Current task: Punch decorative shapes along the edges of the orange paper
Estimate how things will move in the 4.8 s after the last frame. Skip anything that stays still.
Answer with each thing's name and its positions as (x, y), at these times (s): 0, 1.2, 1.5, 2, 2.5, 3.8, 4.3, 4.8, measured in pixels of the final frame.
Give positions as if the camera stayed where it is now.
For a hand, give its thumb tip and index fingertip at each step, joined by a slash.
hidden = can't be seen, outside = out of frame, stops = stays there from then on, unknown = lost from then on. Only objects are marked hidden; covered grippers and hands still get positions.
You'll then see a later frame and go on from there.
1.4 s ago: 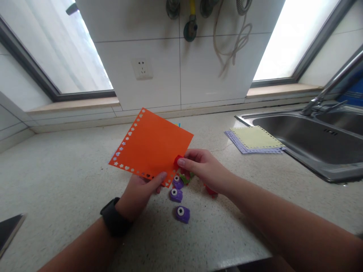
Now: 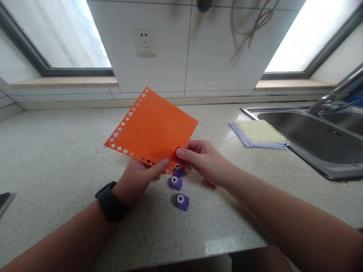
orange paper sheet: (152, 130) (150, 131) (148, 130) (150, 126) (152, 125) (161, 128) stops
red craft punch: (178, 153) (179, 154) (179, 151) (189, 144) (192, 173) (195, 179) stops
left hand: (169, 160)/(167, 161) (170, 162)/(166, 163) (168, 160)/(165, 162) (162, 153)/(162, 159) (154, 145)/(160, 144) (156, 147)/(163, 146) (159, 149)/(166, 151) (162, 152)/(168, 158)
right hand: (173, 151)/(177, 159) (174, 154)/(175, 158) (174, 151)/(178, 158) (185, 138)/(187, 147) (191, 180)/(191, 178) (191, 143)/(203, 155) (188, 140)/(193, 147) (190, 137)/(195, 144)

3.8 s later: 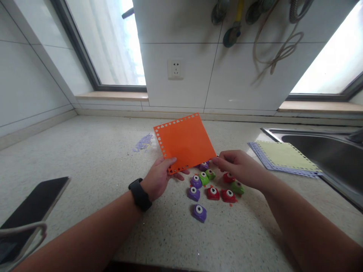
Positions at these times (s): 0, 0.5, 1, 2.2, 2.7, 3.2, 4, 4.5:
orange paper sheet: (185, 142) (188, 145) (187, 144) (186, 146) (179, 141) (162, 133) (165, 135) (168, 143)
purple craft punch: (199, 212) (199, 212) (199, 212) (199, 212) (199, 212) (199, 212) (199, 206) (230, 142)
left hand: (180, 158)/(185, 157) (182, 160)/(187, 163) (185, 163)/(189, 169) (188, 167)/(186, 171) (185, 163)/(183, 163) (178, 154)/(174, 150) (181, 156)/(178, 157) (184, 161)/(180, 162)
right hand: (211, 159)/(222, 171) (210, 156)/(213, 162) (212, 153)/(215, 160) (214, 151)/(213, 155) (226, 145)/(223, 147) (210, 189)/(208, 190) (200, 213)/(203, 204) (225, 148)/(232, 142)

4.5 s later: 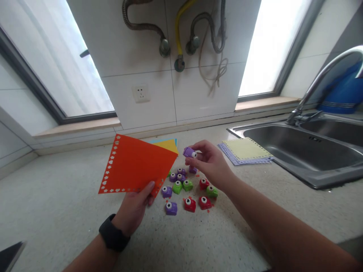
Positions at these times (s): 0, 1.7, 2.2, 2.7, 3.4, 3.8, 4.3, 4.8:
orange paper sheet: (138, 167) hidden (135, 178) (140, 173) (147, 167) stops
purple craft punch: (190, 153) (186, 177) (180, 172) (175, 177) (173, 182) stops
right hand: (185, 161)/(192, 152) (179, 190)/(185, 171) (176, 179)/(177, 170) (170, 177)/(174, 183) (167, 180)/(171, 186) stops

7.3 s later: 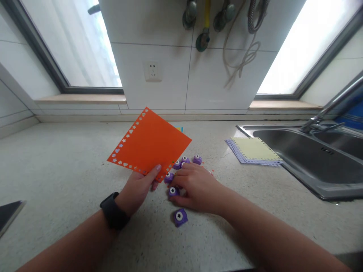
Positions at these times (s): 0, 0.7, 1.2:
orange paper sheet: (150, 145) (152, 149) (173, 163)
purple craft punch: (174, 193) (184, 164) (197, 160)
left hand: (160, 165)/(157, 177) (165, 170)/(162, 182) (149, 159)/(162, 162)
right hand: (172, 199)/(175, 191) (184, 168)/(182, 160) (196, 162)/(195, 160)

